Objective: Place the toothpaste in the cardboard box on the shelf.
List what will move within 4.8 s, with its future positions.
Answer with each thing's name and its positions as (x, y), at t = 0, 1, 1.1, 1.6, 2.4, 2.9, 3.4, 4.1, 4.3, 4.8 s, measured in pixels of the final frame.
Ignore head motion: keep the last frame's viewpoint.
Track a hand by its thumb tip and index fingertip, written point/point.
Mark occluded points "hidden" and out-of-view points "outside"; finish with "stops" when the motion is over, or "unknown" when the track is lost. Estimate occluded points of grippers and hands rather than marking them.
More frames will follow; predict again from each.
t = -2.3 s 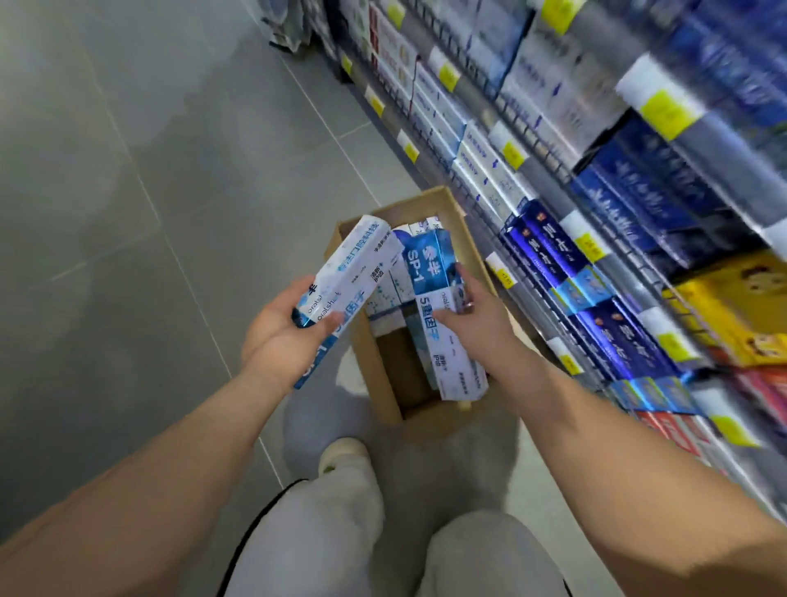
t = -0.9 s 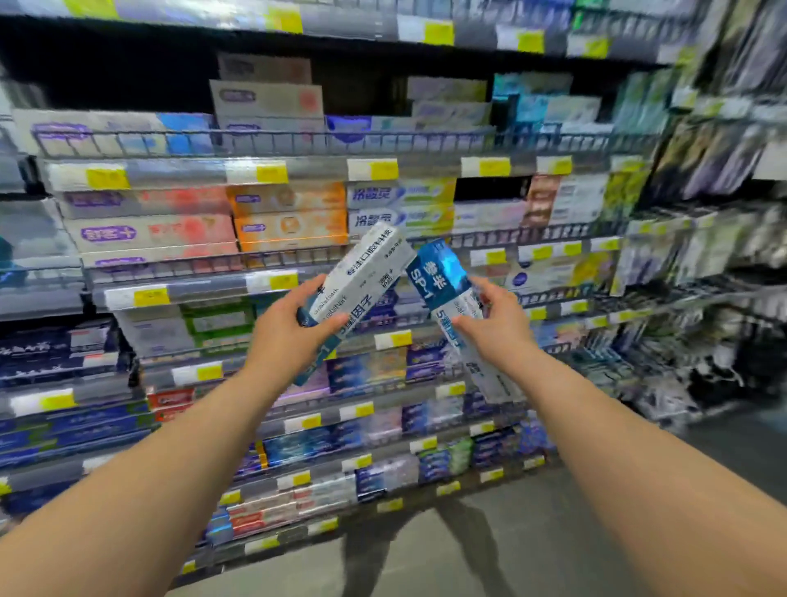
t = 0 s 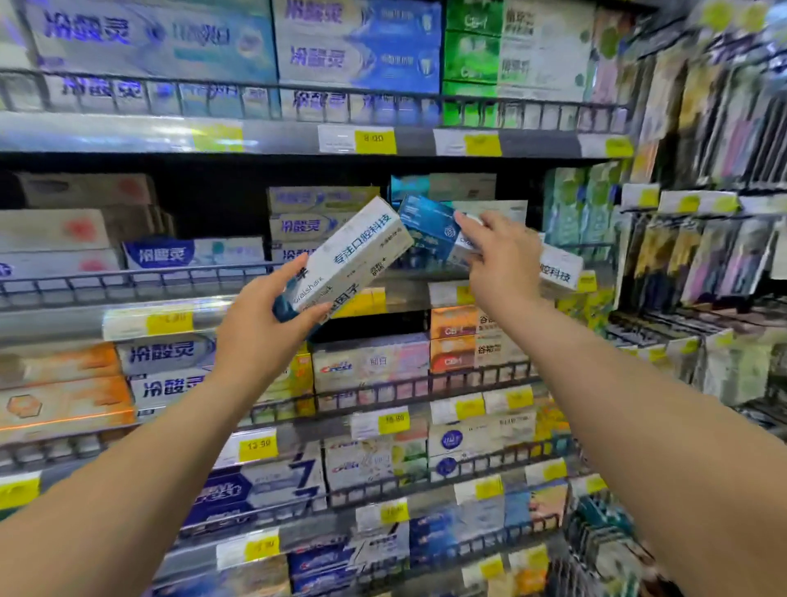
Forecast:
blue and white SP-1 toothpaste box: (489, 243) (496, 220) (497, 220) (480, 221) hidden hidden hidden hidden hidden hidden
blue and white SP-1 toothpaste box: (347, 262) (432, 234) (432, 230) (430, 224) (498, 210) (493, 219) (501, 219) hidden hidden hidden
left hand: (327, 304)/(302, 251) (406, 275)/(378, 231) (404, 270)/(378, 224) (402, 262)/(380, 215) (471, 216)/(477, 191) (495, 228)/(478, 195) (447, 279)/(436, 250) unknown
right hand: (474, 254)/(461, 212) (463, 228)/(459, 190) (463, 230)/(458, 195) (457, 221)/(449, 202) (547, 257)/(540, 247) (542, 255)/(536, 246) (496, 291)/(488, 273) outside unknown

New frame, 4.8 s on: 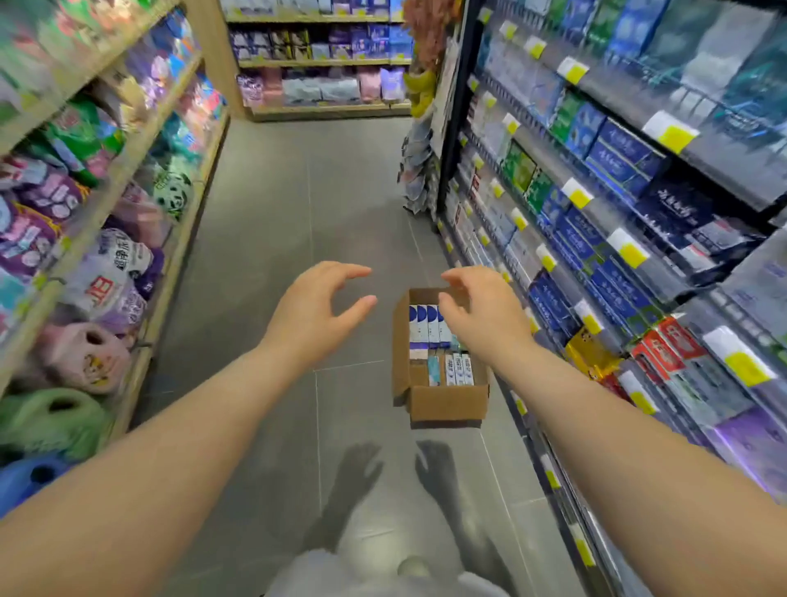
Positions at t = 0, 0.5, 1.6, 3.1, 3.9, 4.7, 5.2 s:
white and teal Lengsuanling toothpaste box: (434, 370) (434, 370) (434, 370) (450, 345) (470, 409) (465, 411) (509, 330)
white and teal Lengsuanling toothpaste box: (450, 370) (450, 370) (450, 370) (450, 370) (450, 370) (450, 373) (490, 289)
left hand: (372, 298)/(368, 274) (344, 189)/(348, 178) (468, 222)/(475, 224) (463, 325)/(472, 324) (448, 369)/(463, 368) (446, 371)/(455, 368) (488, 281)/(500, 284)
right hand: (443, 289)/(441, 272) (395, 199)/(400, 193) (476, 254)/(484, 262) (453, 336)/(455, 332) (456, 394)/(468, 401) (454, 394)/(465, 404) (492, 304)/(508, 320)

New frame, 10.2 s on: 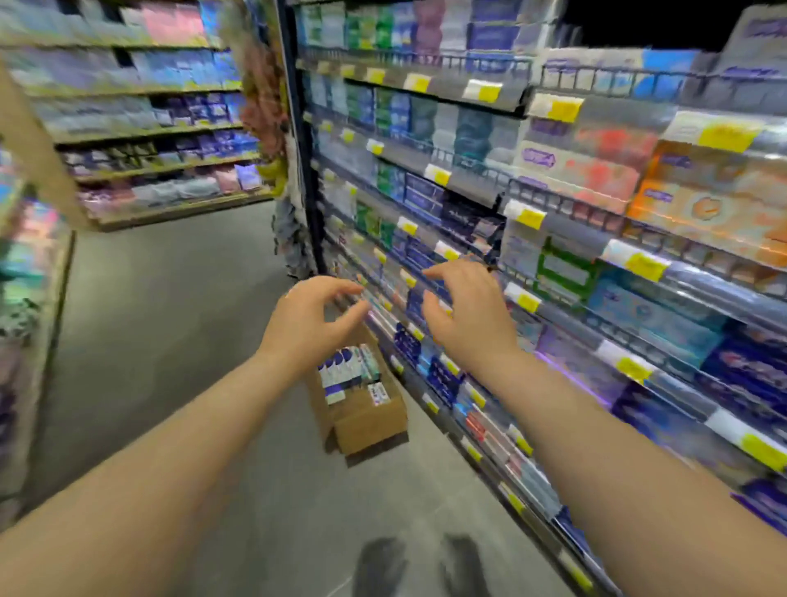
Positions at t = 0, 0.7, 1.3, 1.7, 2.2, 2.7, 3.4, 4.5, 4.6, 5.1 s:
white and teal Lengsuanling toothpaste box: hidden (378, 399) (378, 399) (378, 399) (378, 397) (375, 398) (417, 396) (429, 342) (441, 326) (535, 370)
white and teal Lengsuanling toothpaste box: hidden (386, 397) (386, 397) (386, 397) (386, 397) (386, 397) (385, 398) (388, 322) (396, 306) (478, 323)
left hand: (368, 302)/(365, 289) (272, 256)/(273, 250) (318, 269)/(320, 271) (337, 339)/(338, 340) (345, 363)/(344, 363) (346, 364)/(344, 364) (380, 401)/(387, 398) (379, 317)/(393, 314) (385, 298)/(402, 295) (452, 319)/(483, 300)
right hand: (428, 291)/(423, 279) (319, 254)/(319, 248) (350, 292)/(354, 293) (362, 364)/(364, 366) (367, 399)/(379, 393) (369, 396)/(377, 394) (406, 400)/(419, 395) (416, 341)/(429, 340) (422, 326)/(439, 325) (495, 371)/(539, 368)

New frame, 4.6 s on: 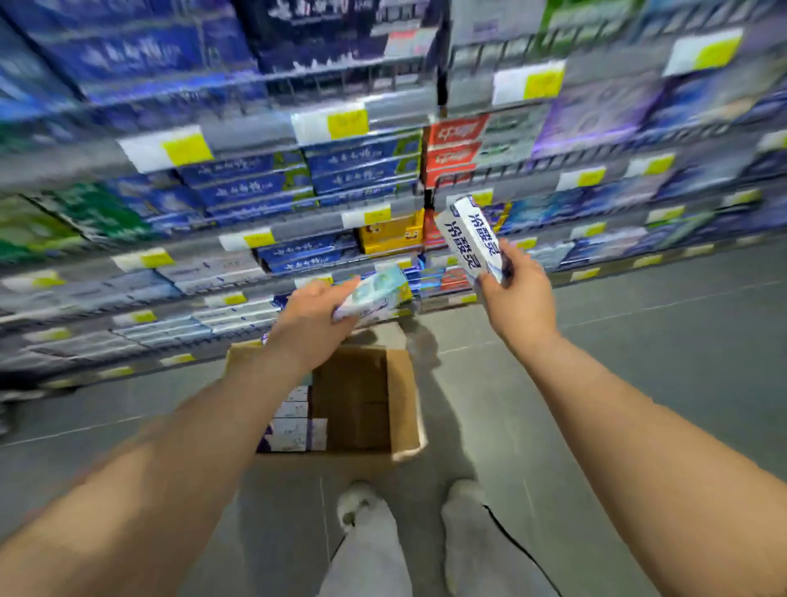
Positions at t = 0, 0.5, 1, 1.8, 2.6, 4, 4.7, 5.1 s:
white and teal Lengsuanling toothpaste box: (475, 246) outside outside hidden outside outside outside hidden
white and teal Lengsuanling toothpaste box: (363, 299) outside outside hidden hidden hidden hidden hidden
left hand: (353, 311)/(356, 276) outside outside unknown
right hand: (481, 276)/(488, 248) outside unknown

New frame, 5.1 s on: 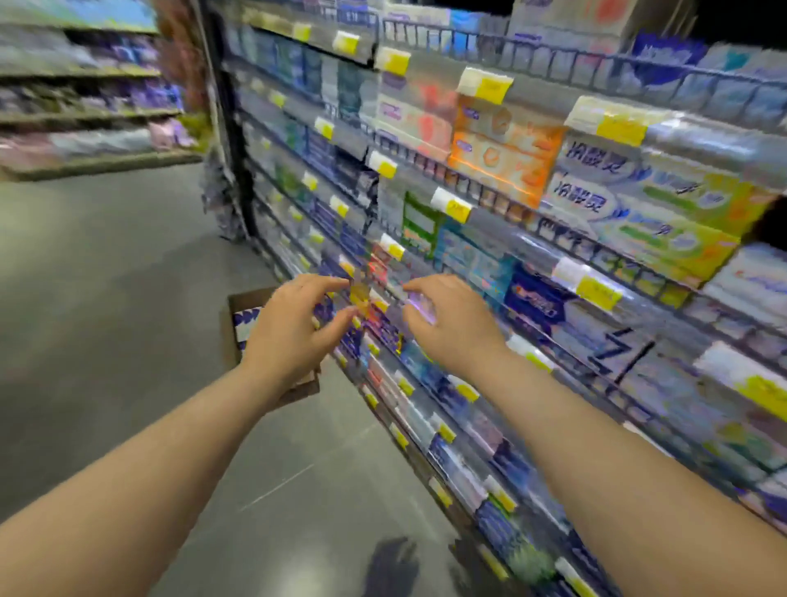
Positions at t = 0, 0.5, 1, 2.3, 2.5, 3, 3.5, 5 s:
left hand: (354, 311)/(346, 289) (59, 273)/(54, 261) (61, 200)/(59, 192) (223, 160)/(227, 161) (237, 177)/(241, 178) (258, 264)/(265, 264) (264, 294)/(272, 287) (285, 319)/(293, 318)
right hand: (407, 304)/(404, 290) (139, 266)/(143, 254) (112, 189)/(117, 185) (245, 174)/(252, 177) (252, 194)/(257, 198) (265, 284)/(273, 286) (274, 318)/(289, 317) (277, 331)/(285, 332)

